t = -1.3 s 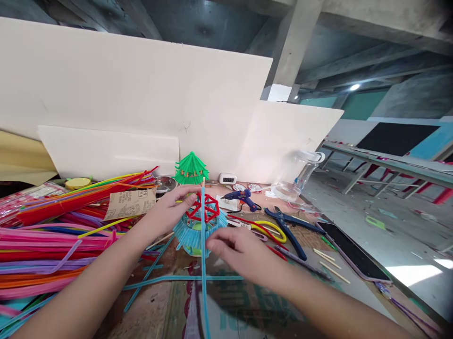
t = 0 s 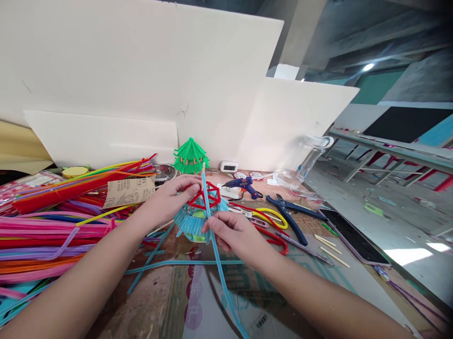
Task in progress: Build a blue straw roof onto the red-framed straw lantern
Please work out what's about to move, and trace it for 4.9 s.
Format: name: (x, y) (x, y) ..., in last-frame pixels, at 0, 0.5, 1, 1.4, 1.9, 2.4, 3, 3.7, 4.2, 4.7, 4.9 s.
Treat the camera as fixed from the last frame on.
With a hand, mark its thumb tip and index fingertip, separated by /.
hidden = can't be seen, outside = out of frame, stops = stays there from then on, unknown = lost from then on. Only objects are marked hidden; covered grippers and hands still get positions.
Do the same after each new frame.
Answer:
long light blue pipe cleaner: (217, 256) (219, 260) (218, 260) (216, 261) (215, 261) (216, 257) (216, 257) (216, 257) (216, 257) (216, 241) (217, 244)
left hand: (200, 186)/(206, 185) (203, 179)/(207, 173) (203, 179)/(207, 177) (204, 181)/(208, 177) (204, 180)/(207, 177) (198, 205)/(202, 182) (200, 207)/(202, 183) (202, 208)/(205, 184) (203, 210)/(204, 184) (201, 205)/(201, 183) (199, 198)/(202, 181)
right hand: (207, 217)/(204, 234) (207, 214)/(207, 233) (205, 213)/(206, 232) (203, 215)/(204, 233) (204, 218)/(207, 237) (237, 209)/(233, 213) (216, 196)/(218, 204) (210, 192)/(209, 199) (214, 200)/(222, 209) (207, 210)/(221, 225) (206, 213)/(217, 226)

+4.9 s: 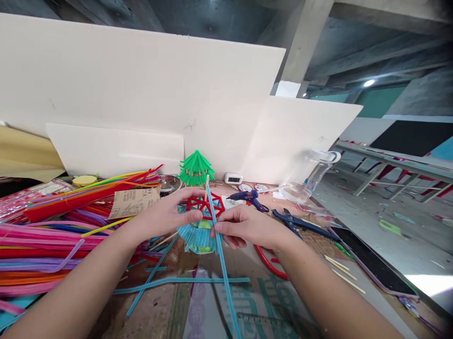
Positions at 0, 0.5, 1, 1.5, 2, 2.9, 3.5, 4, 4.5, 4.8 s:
long light blue pipe cleaner: (223, 263) (225, 265) (228, 268) (232, 270) (231, 271) (223, 286) stops
scissors with red and yellow handles: (268, 254) (268, 254) (268, 254) (268, 254) (268, 254) (268, 254) (268, 254) (271, 247) (267, 242) (264, 239)
left hand: (205, 212)/(207, 194) (206, 219)/(210, 194) (207, 219)/(211, 199) (207, 219)/(211, 198) (207, 195)/(211, 190) (208, 196)/(212, 192) (203, 192)/(206, 186) (200, 231)/(193, 188) (200, 219)/(194, 189) (200, 220)/(196, 191)
right hand: (212, 228)/(223, 243) (213, 226)/(221, 240) (213, 226)/(221, 242) (214, 226)/(225, 241) (212, 227)/(227, 244) (242, 200)/(243, 213) (261, 185)/(254, 201) (281, 256)/(264, 233) unknown

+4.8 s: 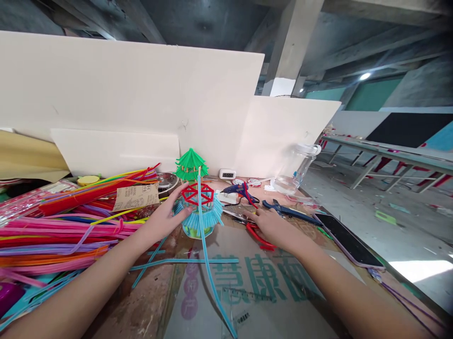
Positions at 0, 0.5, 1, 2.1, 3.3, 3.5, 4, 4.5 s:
scissors with red and yellow handles: (251, 225) (267, 207) (260, 232) (251, 239) (249, 237) (250, 243) (259, 235) (253, 235)
left hand: (192, 207)/(189, 184) (190, 207)/(188, 182) (190, 205)/(190, 182) (197, 211)/(197, 186) (197, 211)/(197, 185) (196, 210)/(196, 186) (190, 208)/(190, 183) (193, 172)/(194, 172)
right hand: (256, 226)/(243, 213) (262, 218)/(258, 208) (257, 244)/(246, 230) (246, 252)/(245, 241) (243, 252)/(244, 244) (246, 256)/(241, 247) (268, 243)/(250, 231) (254, 228)/(242, 226)

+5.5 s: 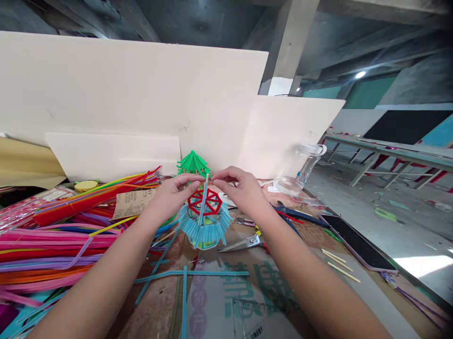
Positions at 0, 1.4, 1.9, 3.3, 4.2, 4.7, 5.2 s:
long light blue pipe cleaner: (185, 302) (185, 302) (185, 302) (185, 302) (184, 276) (183, 260) (235, 242)
right hand: (216, 180)/(212, 180) (213, 188)/(206, 188) (214, 188)/(207, 188) (183, 252)/(171, 255) (198, 304)/(191, 293) (202, 277)/(193, 271) (217, 203)/(223, 211)

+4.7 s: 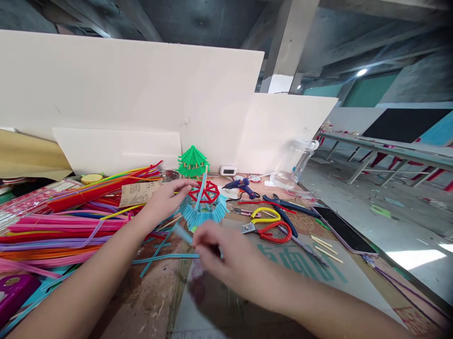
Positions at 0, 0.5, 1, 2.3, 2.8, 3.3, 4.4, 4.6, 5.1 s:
long light blue pipe cleaner: (185, 235) (230, 222) (238, 231) (226, 234) (215, 238) (202, 240) (201, 216) (199, 218) (186, 163)
left hand: (192, 186)/(199, 184) (195, 172)/(196, 171) (204, 171)/(204, 176) (205, 171)/(203, 178) (212, 184)/(206, 191) (209, 183)/(204, 189) (207, 176)/(196, 186) (217, 189)/(200, 193) (193, 167)/(194, 175)
right hand: (202, 247)/(194, 243) (215, 188)/(220, 196) (214, 190)/(220, 193) (213, 194)/(216, 203) (211, 197)/(212, 206) (206, 205)/(209, 217) (242, 178)/(246, 189) (251, 186)/(257, 187) (242, 189)/(244, 189)

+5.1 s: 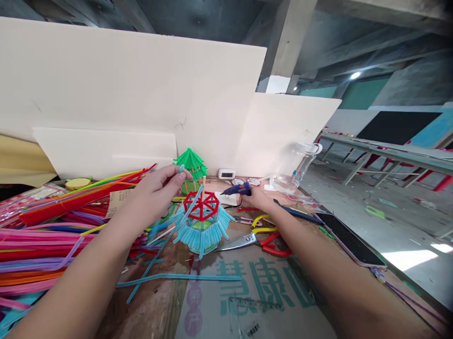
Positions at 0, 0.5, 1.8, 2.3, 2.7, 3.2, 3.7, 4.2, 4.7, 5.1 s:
dark blue hot glue gun: (239, 190) (255, 179) (244, 201) (244, 201) (245, 201) (246, 200) (248, 196) (241, 180) (239, 191) (236, 196)
long light blue pipe cleaner: (180, 170) (187, 186) (188, 187) (187, 187) (188, 187) (188, 187) (187, 187) (153, 219) (217, 230) (212, 261)
left hand: (188, 176)/(189, 184) (206, 194)/(199, 194) (202, 191)/(200, 196) (201, 192)/(199, 195) (202, 191)/(199, 196) (202, 191)/(200, 195) (201, 190)/(196, 198) (158, 155)/(162, 174) (175, 167)/(183, 189) (202, 181)/(194, 209)
right hand: (242, 195)/(244, 195) (247, 189)/(244, 191) (232, 210)/(240, 211) (232, 210)/(240, 211) (232, 211)/(241, 211) (232, 210)/(241, 211) (238, 203)/(241, 209) (242, 184)/(242, 184) (243, 199)/(244, 196) (244, 200)/(242, 213)

